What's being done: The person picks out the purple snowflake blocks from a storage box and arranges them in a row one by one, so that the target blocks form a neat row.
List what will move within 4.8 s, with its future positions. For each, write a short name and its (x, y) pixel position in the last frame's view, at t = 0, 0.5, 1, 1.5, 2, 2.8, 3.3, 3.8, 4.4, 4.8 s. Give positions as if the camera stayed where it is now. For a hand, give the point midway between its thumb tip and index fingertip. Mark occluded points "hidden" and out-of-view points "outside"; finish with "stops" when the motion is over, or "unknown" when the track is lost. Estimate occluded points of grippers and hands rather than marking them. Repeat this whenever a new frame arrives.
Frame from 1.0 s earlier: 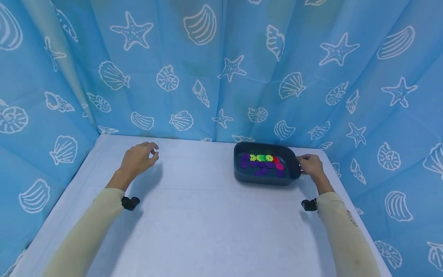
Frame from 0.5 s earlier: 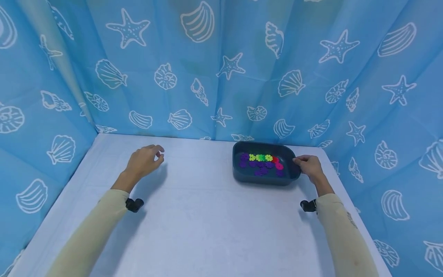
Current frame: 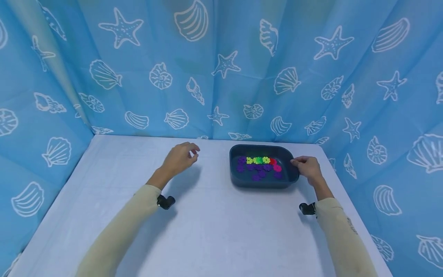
purple snowflake block: (259, 167) (259, 167) (259, 167) (262, 166) (262, 166) (261, 164) (238, 150) (215, 156) (211, 161) (211, 161)
left hand: (203, 154) (251, 160) (263, 166) (264, 168) (265, 170) (266, 165) (244, 150) (222, 156) (218, 161) (218, 160)

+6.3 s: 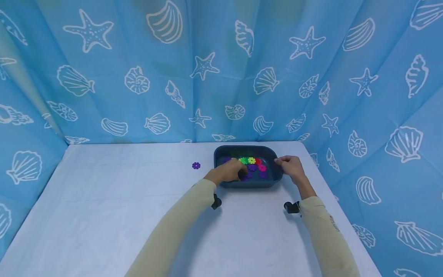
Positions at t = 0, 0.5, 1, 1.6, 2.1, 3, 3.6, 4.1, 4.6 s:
purple snowflake block: (244, 178) (244, 177) (243, 177) (243, 175) (234, 160) (187, 164) stops
left hand: (247, 176) (250, 177) (249, 176) (249, 175) (239, 159) (195, 164) (195, 165) (211, 151) (241, 161)

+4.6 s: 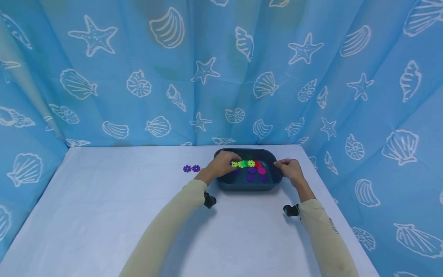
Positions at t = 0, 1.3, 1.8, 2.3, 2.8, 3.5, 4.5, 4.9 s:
purple snowflake block: (236, 172) (237, 171) (227, 158) (192, 155) (178, 165) (177, 168) stops
left hand: (241, 163) (245, 173) (234, 157) (201, 155) (186, 164) (186, 167) (228, 155) (235, 164)

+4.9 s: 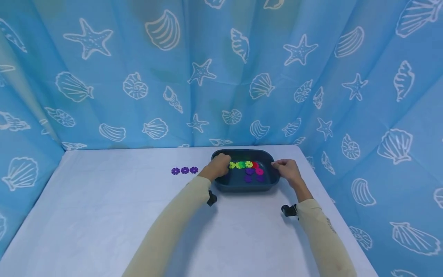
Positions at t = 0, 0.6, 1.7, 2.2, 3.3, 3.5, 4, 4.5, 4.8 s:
purple snowflake block: (227, 165) (230, 166) (223, 155) (192, 154) (165, 169) stops
left hand: (232, 165) (235, 166) (229, 154) (200, 154) (173, 167) (173, 168) (174, 168) (179, 164) (204, 157)

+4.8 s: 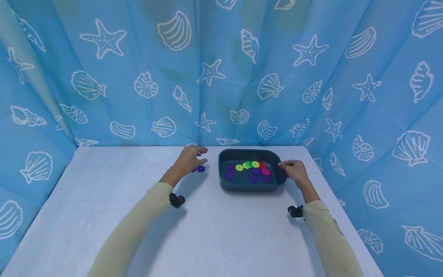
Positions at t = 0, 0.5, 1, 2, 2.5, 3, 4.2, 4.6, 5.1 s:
purple snowflake block: (254, 178) (254, 178) (254, 178) (255, 178) (254, 177) (244, 166) (166, 166) (161, 169) (163, 168)
left hand: (211, 156) (252, 166) (261, 176) (262, 179) (261, 178) (252, 166) (175, 165) (171, 168) (172, 168)

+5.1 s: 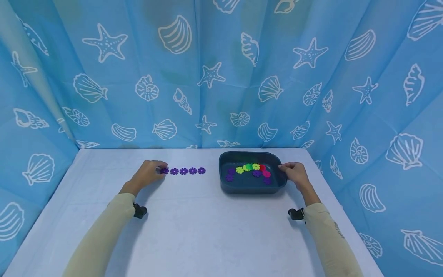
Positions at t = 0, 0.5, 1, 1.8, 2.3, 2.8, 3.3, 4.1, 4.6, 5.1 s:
purple snowflake block: (230, 178) (230, 178) (230, 178) hidden hidden hidden (243, 183) hidden hidden hidden
left hand: (172, 170) (190, 160) (237, 163) (238, 175) (239, 177) (241, 178) (246, 179) (250, 180) (259, 184) (265, 184)

